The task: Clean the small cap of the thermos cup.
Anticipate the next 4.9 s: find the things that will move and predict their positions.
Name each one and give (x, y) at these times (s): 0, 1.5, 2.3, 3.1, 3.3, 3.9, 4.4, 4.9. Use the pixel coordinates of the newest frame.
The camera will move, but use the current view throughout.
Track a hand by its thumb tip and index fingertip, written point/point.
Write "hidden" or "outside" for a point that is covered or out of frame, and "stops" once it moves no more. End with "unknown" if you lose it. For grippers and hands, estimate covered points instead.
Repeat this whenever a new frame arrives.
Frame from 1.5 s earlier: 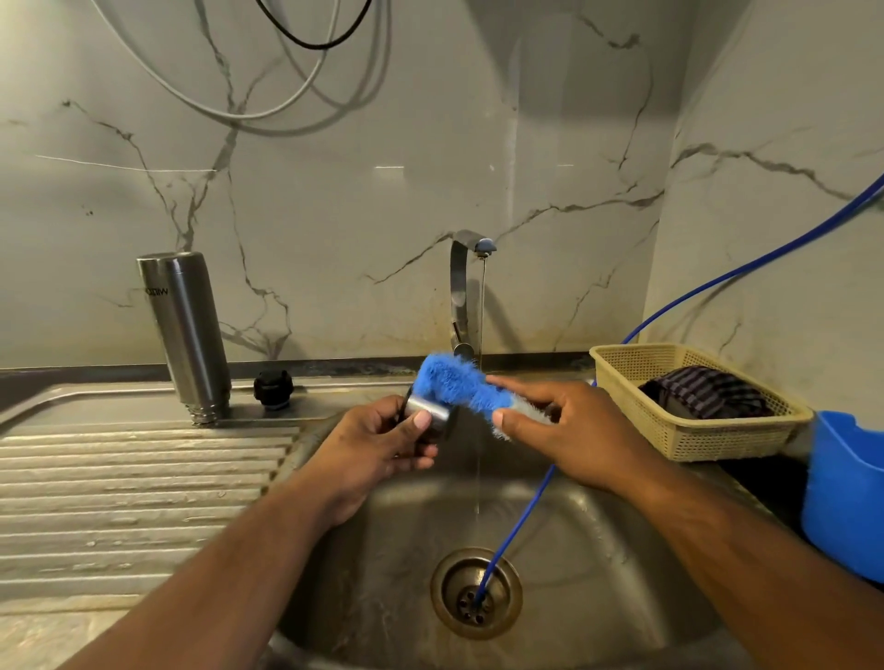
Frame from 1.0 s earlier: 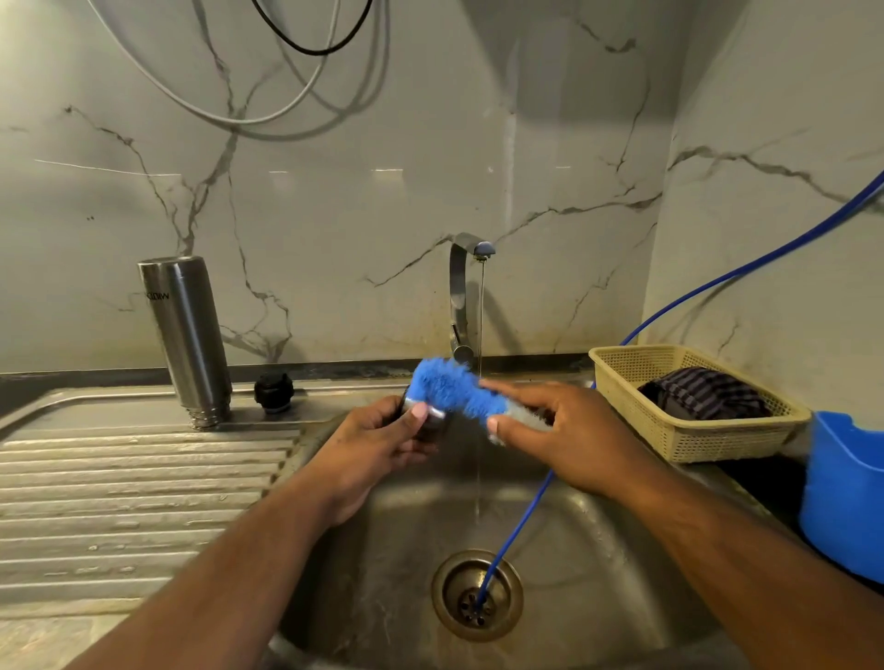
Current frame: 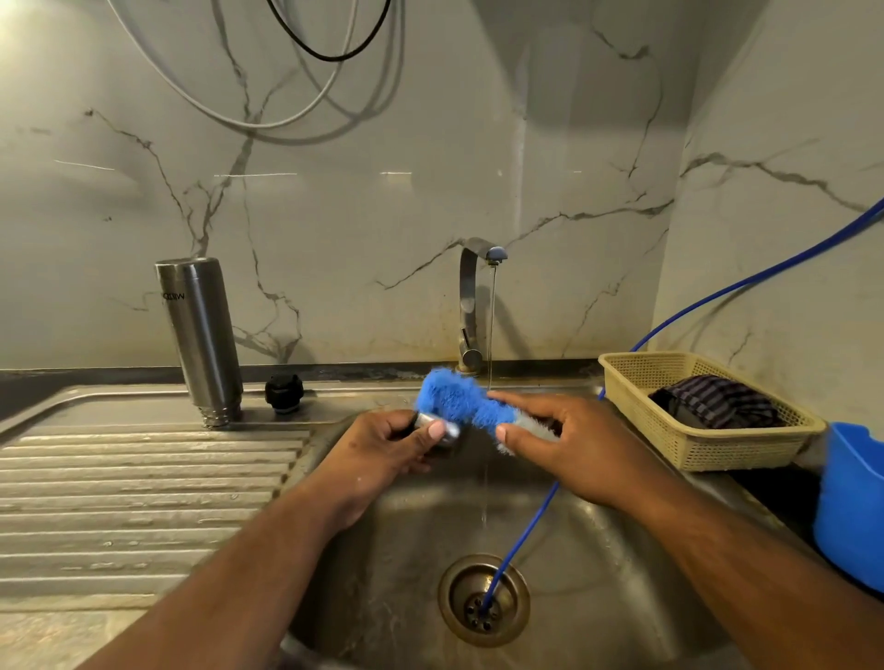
small steel thermos cap: (437, 426) (442, 426) (440, 418) (435, 420) (438, 410) (425, 393) (440, 408) (385, 385)
blue bottle brush: (490, 413) (492, 412) (500, 408) (490, 414) (501, 404) (497, 384) (489, 386) (491, 402)
left hand: (440, 426)/(451, 429) (437, 423)/(441, 412) (439, 428)/(447, 414) (441, 433)/(449, 422) (435, 432)/(446, 417) (396, 376)/(430, 393) (411, 389)/(446, 398) (366, 372)/(397, 372)
right hand: (500, 427)/(491, 384) (499, 429)/(491, 385) (504, 418)/(500, 380) (498, 430)/(487, 387) (505, 418)/(496, 383) (501, 406)/(499, 351) (495, 402)/(485, 358) (499, 418)/(483, 364)

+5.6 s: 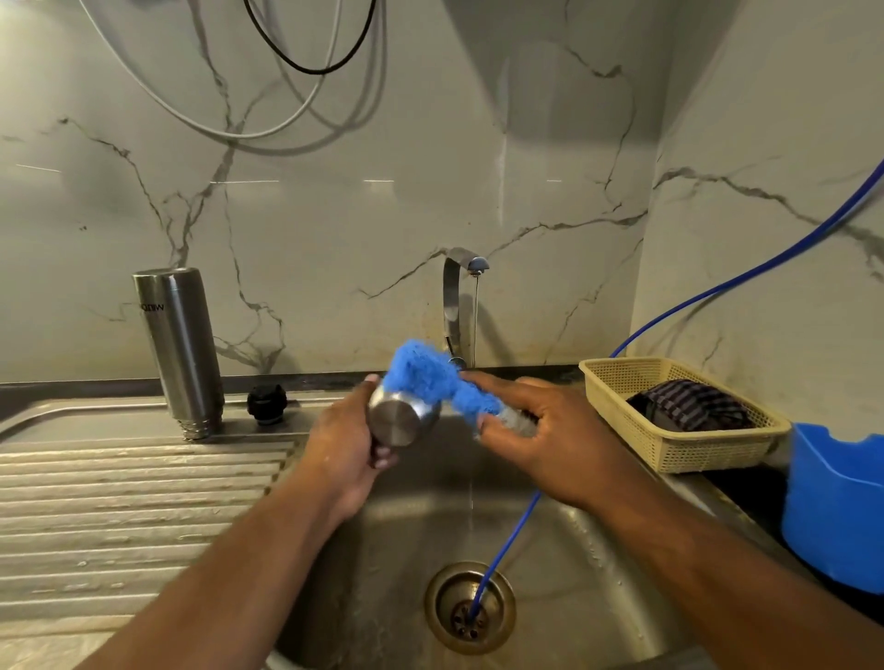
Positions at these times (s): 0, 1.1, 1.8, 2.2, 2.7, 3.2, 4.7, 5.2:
small steel thermos cap: (401, 416) (416, 404) (414, 411) (437, 407) (415, 375) (379, 377) (403, 401) (423, 428)
blue bottle brush: (470, 398) (463, 395) (465, 401) (491, 388) (478, 368) (458, 399) (491, 376) (462, 399)
left hand: (374, 381)/(400, 393) (413, 397)/(424, 382) (433, 416)/(439, 400) (431, 412)/(436, 406) (378, 370)/(422, 372) (356, 371)/(402, 375) (389, 368)/(410, 388) (403, 393)/(429, 382)
right hand: (477, 418)/(463, 367) (468, 417)/(465, 351) (475, 423)/(465, 361) (492, 406)/(489, 353) (477, 386)/(480, 334) (463, 424)/(456, 359) (495, 404)/(491, 341) (467, 423)/(455, 360)

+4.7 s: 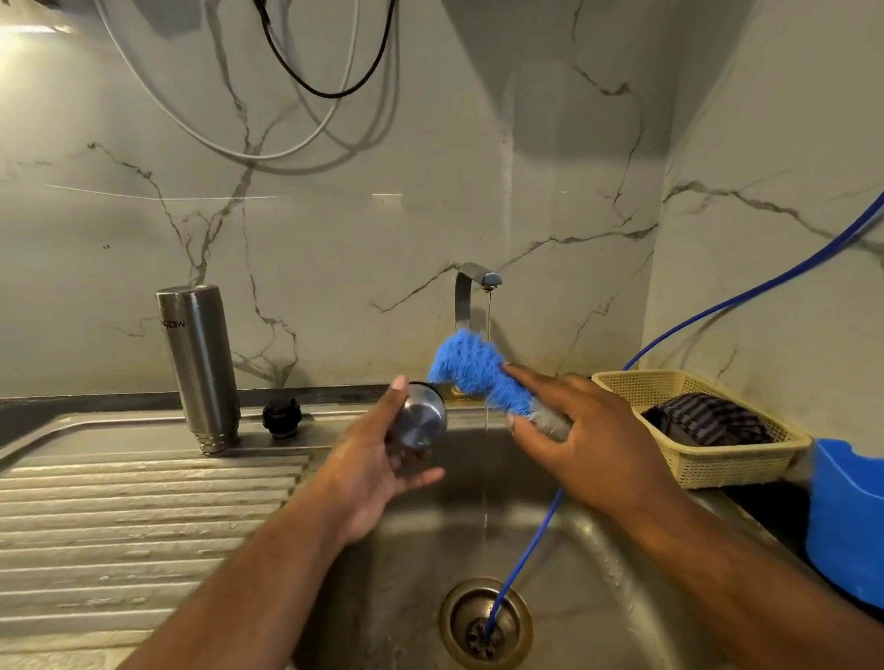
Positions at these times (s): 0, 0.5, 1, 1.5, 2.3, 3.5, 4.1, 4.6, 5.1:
small steel thermos cap: (418, 416) (439, 443) (449, 429) (426, 416) (408, 380) (420, 446) (420, 450) (419, 445) (415, 457)
blue bottle brush: (507, 391) (478, 414) (493, 404) (491, 411) (498, 403) (485, 418) (476, 419) (471, 418) (455, 426)
left hand: (406, 383)/(425, 403) (419, 408)/(444, 397) (440, 410)/(452, 400) (433, 436)/(407, 365) (376, 371)/(416, 373) (430, 391)/(449, 417) (429, 388)/(455, 437) (407, 385)/(452, 431) (409, 396)/(454, 455)
right hand: (512, 420)/(506, 356) (484, 439)/(471, 376) (495, 427)/(488, 367) (497, 431)/(488, 371) (502, 427)/(500, 372) (512, 451)/(472, 405) (490, 434)/(465, 397) (493, 441)/(457, 404) (481, 438)/(438, 414)

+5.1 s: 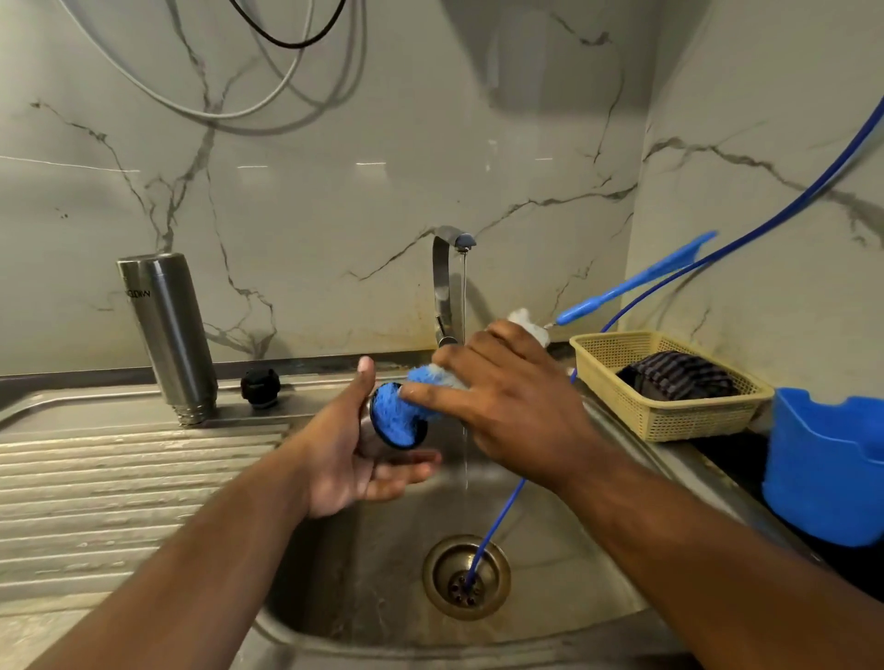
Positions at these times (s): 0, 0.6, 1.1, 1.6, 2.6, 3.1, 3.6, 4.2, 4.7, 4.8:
small steel thermos cap: (389, 419) (381, 369) (374, 426) (391, 422) (381, 402) (380, 417) (375, 426) (384, 414) (369, 405) (379, 412)
blue bottle brush: (428, 387) (424, 375) (420, 410) (431, 396) (435, 369) (433, 384) (432, 396) (432, 379) (427, 375) (434, 382)
left hand: (381, 358)/(430, 416) (369, 317)/(389, 350) (391, 364)/(395, 395) (395, 367)/(397, 396) (385, 343)/(419, 395) (397, 361)/(422, 407) (371, 342)/(371, 346) (391, 365)/(427, 412) (384, 344)/(420, 380) (397, 351)/(427, 399)
right hand: (454, 398)/(410, 375) (433, 384)/(416, 345) (416, 415)/(413, 376) (440, 405)/(421, 366) (447, 386)/(418, 352) (440, 403)/(412, 366) (444, 413)/(421, 378) (455, 393)/(424, 362) (447, 389)/(418, 358) (442, 390)/(420, 360)

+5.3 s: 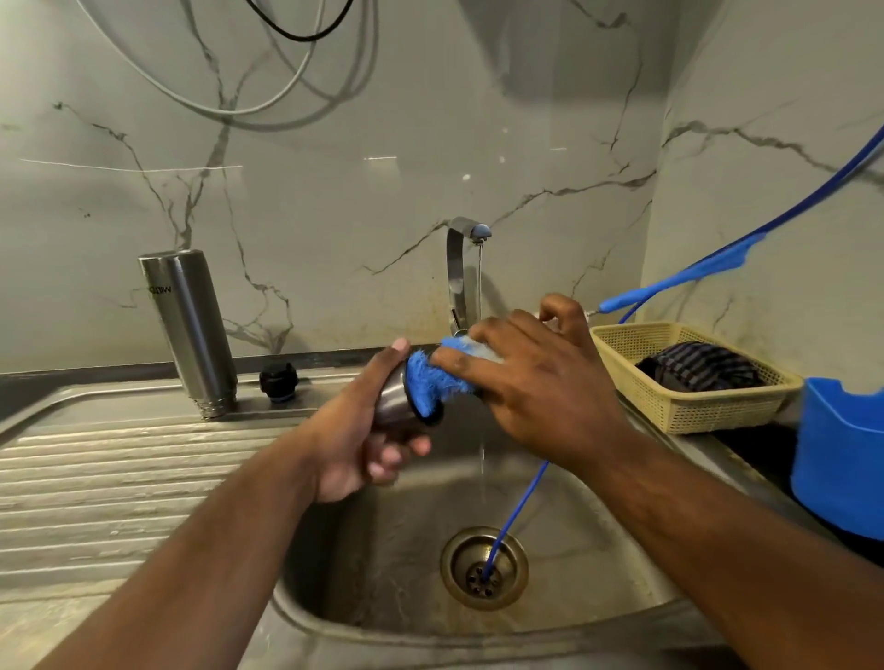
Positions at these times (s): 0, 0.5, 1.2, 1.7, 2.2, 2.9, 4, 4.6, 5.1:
small steel thermos cap: (403, 394) (409, 387) (448, 387) (446, 379) (607, 373) (592, 404) (460, 381) (478, 372) (478, 388)
blue bottle brush: (457, 359) (453, 350) (505, 350) (588, 298) outside (868, 391) (863, 415) (863, 415) hidden
left hand: (411, 340)/(445, 408) (389, 328)/(450, 366) (463, 418)/(457, 371) (461, 375)/(446, 346) (632, 364)/(598, 335) (619, 406)/(594, 369) (437, 373)/(467, 387) (495, 389)/(471, 348) (488, 391)/(478, 344)
right hand: (472, 378)/(444, 341) (479, 365)/(444, 337) (488, 383)/(489, 342) (608, 300)/(582, 279) outside/(880, 315) outside/(825, 340) (440, 388)/(454, 370) (499, 374)/(474, 381) (475, 359)/(463, 383)

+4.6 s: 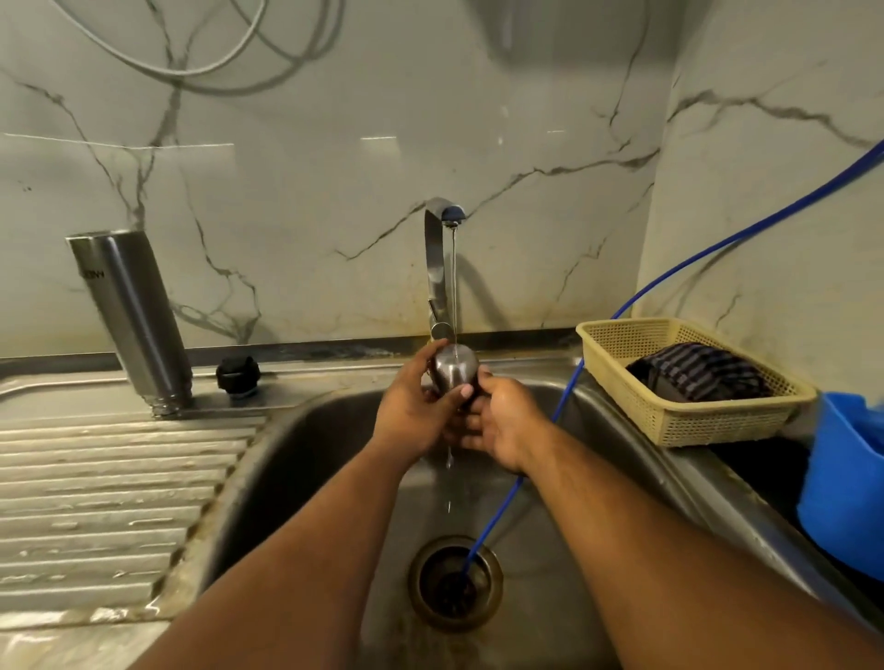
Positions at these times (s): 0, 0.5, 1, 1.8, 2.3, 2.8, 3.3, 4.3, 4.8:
small steel thermos cap: (454, 370) (453, 389) (455, 379) (453, 371) (452, 364) (453, 348) (444, 348) (454, 384) (449, 392)
left hand: (471, 390)/(447, 344) (464, 392)/(455, 340) (475, 400)/(447, 351) (460, 392)/(443, 332) (414, 332)/(441, 355) (450, 337)/(464, 333) (418, 336)/(454, 350) (408, 345)/(420, 296) (416, 345)/(423, 292)
right hand: (477, 373)/(451, 380) (450, 357)/(437, 382) (467, 359)/(454, 375) (446, 344)/(463, 340) (435, 341)/(443, 371) (467, 323)/(452, 336) (433, 346)/(445, 331) (432, 391)/(455, 362) (461, 377)/(433, 412)

